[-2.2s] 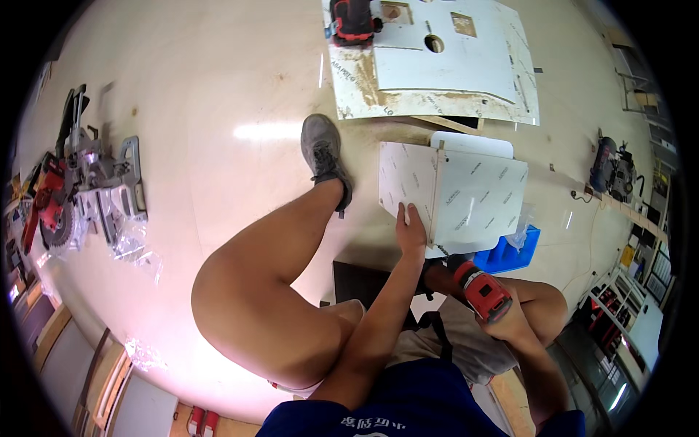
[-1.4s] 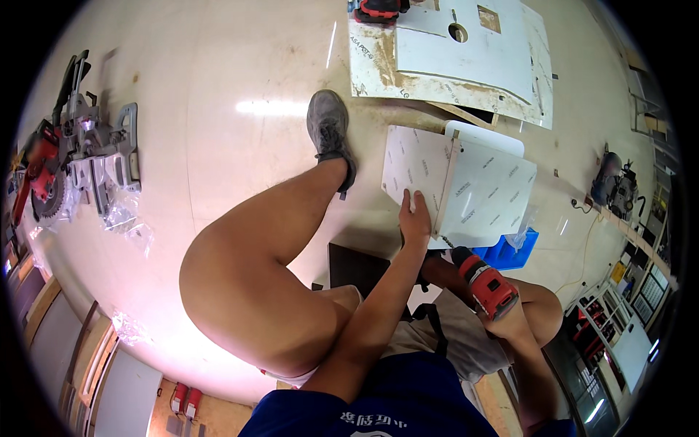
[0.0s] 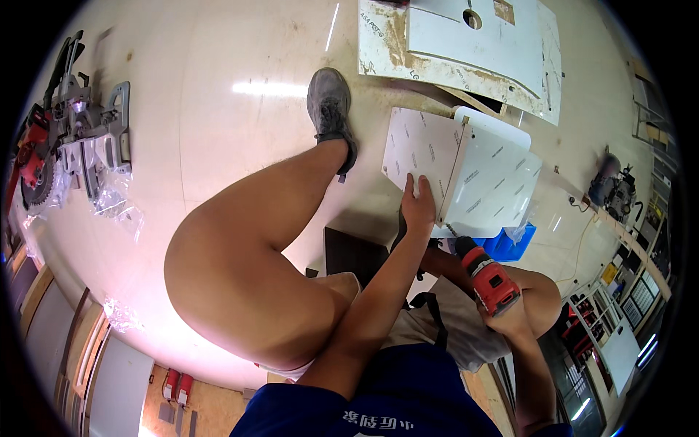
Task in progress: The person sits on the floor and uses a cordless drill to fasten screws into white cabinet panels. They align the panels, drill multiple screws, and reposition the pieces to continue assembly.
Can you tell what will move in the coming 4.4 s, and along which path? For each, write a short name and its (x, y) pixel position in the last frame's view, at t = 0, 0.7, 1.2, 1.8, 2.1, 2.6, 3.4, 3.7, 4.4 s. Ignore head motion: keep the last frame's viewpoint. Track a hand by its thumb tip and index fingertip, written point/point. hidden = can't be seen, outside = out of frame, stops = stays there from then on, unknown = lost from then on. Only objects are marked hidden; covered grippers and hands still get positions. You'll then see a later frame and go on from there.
red cordless drill with short bit: (488, 279) (488, 278) (488, 279) (489, 280) (492, 275) (491, 277) (483, 277) (520, 286) (517, 176)
left hand: (423, 176)/(408, 174) (423, 176)/(407, 174) (423, 177)/(408, 175) (422, 177)/(408, 174) (423, 178)/(410, 176) (424, 177)/(409, 176) (420, 179)/(406, 176) (419, 175)/(404, 175) (430, 149)/(405, 114)
right hand: (480, 302)/(480, 292) (481, 300)/(481, 287) (481, 298)/(481, 289) (477, 300)/(476, 290) (481, 302)/(481, 286) (480, 301)/(480, 288) (478, 301)/(478, 284) (505, 311)/(512, 294) (509, 203)/(507, 195)

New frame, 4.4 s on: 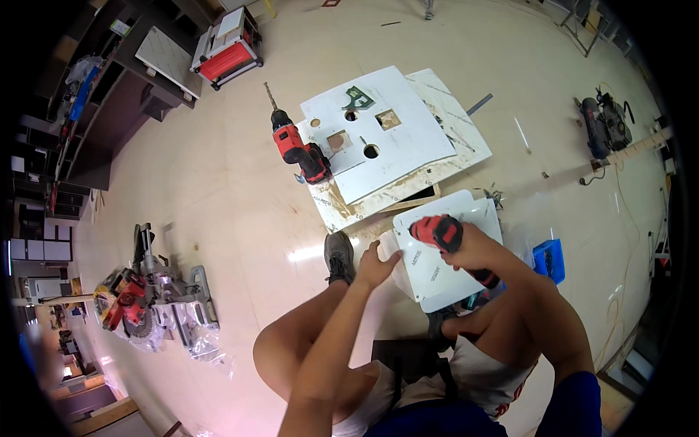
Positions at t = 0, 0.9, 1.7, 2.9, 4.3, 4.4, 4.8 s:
red cordless drill with short bit: (442, 235) (457, 243) (447, 249) (458, 239) (463, 242) (458, 248) (463, 243)
white panel assembly with printed film: (442, 260) (438, 254) (435, 252) (426, 253) (424, 256) stops
left hand: (399, 253)/(378, 239) (401, 223)/(402, 230) (406, 223)/(405, 230) (411, 221)/(410, 223) stops
right hand: (446, 257)/(445, 252) (461, 267)/(457, 252) (446, 271)/(441, 246) (458, 260)/(452, 241) stops

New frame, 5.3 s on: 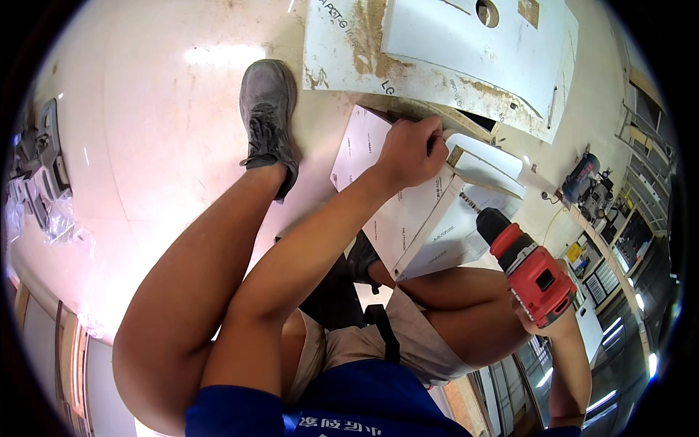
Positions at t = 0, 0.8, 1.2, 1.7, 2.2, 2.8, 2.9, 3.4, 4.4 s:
right hand: (509, 309)/(516, 279) (510, 302)/(518, 274) (510, 310)/(511, 289) (509, 306)/(506, 288) (508, 307)/(516, 276) (512, 302)/(518, 262) (511, 302)/(519, 264) (514, 308)/(515, 286) (514, 305)/(513, 277)

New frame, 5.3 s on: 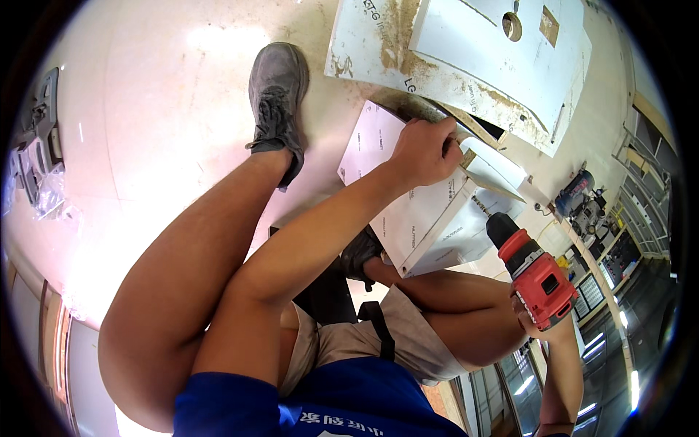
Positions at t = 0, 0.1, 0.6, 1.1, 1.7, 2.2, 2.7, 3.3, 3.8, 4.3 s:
red cordless drill with short bit: (537, 280) (535, 279) (533, 281) (528, 271) (449, 322) (434, 316) (509, 363) (505, 370) (511, 349) (526, 355)
white panel assembly with printed film: (429, 206) (430, 205) (430, 206) (431, 201) (435, 181) (438, 181) (426, 168) (473, 227) stops
left hand: (454, 147)/(446, 144) (453, 146)/(445, 144) (452, 145)/(445, 143) (449, 138)/(444, 138) (363, 178)/(366, 186) (364, 169)/(373, 183) (335, 156)/(340, 166) (233, 268)/(227, 239) (385, 339)/(374, 306) (509, 197)/(513, 141)
right hand: (522, 308)/(520, 290) (510, 312)/(514, 296) (511, 315)/(514, 291) (511, 305)/(518, 276) (442, 340)/(447, 311) (428, 336)/(439, 306) (478, 379)/(494, 371) (492, 382)/(513, 357) (506, 358)/(513, 336) (514, 357)/(515, 335)

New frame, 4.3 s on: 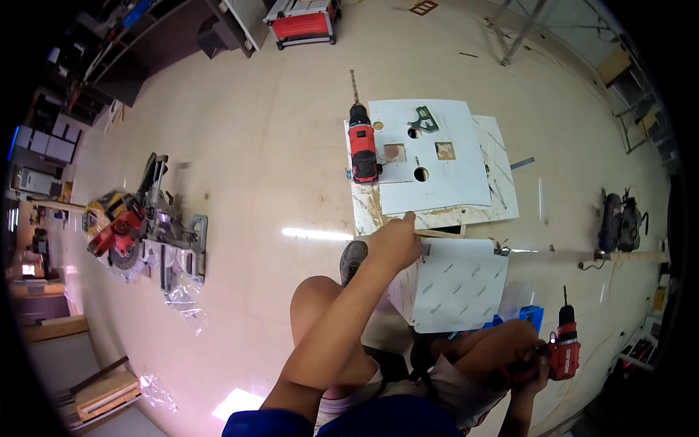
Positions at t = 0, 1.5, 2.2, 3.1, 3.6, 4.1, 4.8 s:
red cordless drill with short bit: (559, 352) (499, 417) (299, 406) (463, 224) (456, 182) (468, 182) (456, 183)
white panel assembly with printed film: (455, 285) (455, 285) (455, 285) (455, 285) (455, 285) (455, 285) (437, 283)
left hand: (410, 238)/(409, 222) (380, 417)/(374, 375) (314, 410)/(311, 370) (444, 232)/(448, 206) (442, 194)/(444, 169) (447, 193)/(457, 171) (432, 235)/(416, 239)
right hand: (544, 358)/(537, 342) (469, 414)/(486, 406) (474, 432)/(495, 418) (502, 397)/(520, 388) (515, 405)/(524, 403) (514, 413)/(519, 411) (504, 411)/(512, 408)

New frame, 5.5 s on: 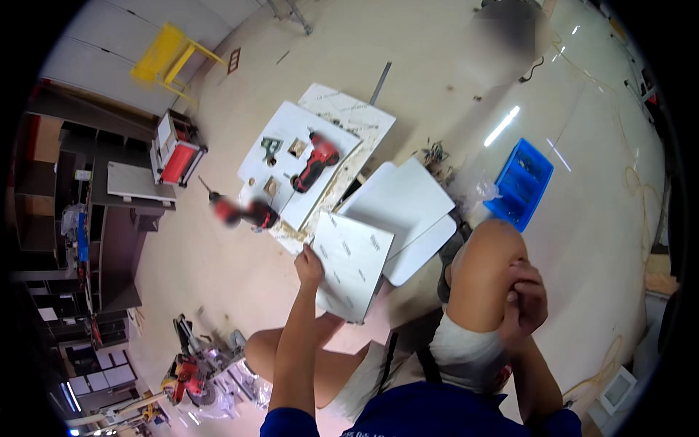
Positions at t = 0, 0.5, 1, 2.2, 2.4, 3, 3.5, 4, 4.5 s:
white panel assembly with printed film: (349, 265) (341, 277) (343, 272) (341, 278) (343, 277) (352, 263) (333, 306) (316, 329) (322, 315)
plain white panel: (400, 205) (400, 205) (400, 205) (391, 208) (394, 207) (451, 198) (376, 240) (352, 273) (356, 265)
left hand: (306, 244)/(313, 254) (297, 257)/(307, 267) (296, 254)/(307, 264) (293, 262)/(305, 275) (295, 261)/(305, 274) (308, 244)/(318, 252) (283, 279)/(295, 289) (277, 296)/(288, 302) (283, 296)/(296, 303)
right hand: (514, 293)/(519, 285) (520, 291)/(525, 283) (520, 289)/(521, 283) (416, 198)/(432, 184) (413, 196)/(430, 185) (468, 172)/(491, 165) (385, 229)/(399, 209) (347, 277)/(349, 264) (356, 263)/(362, 252)

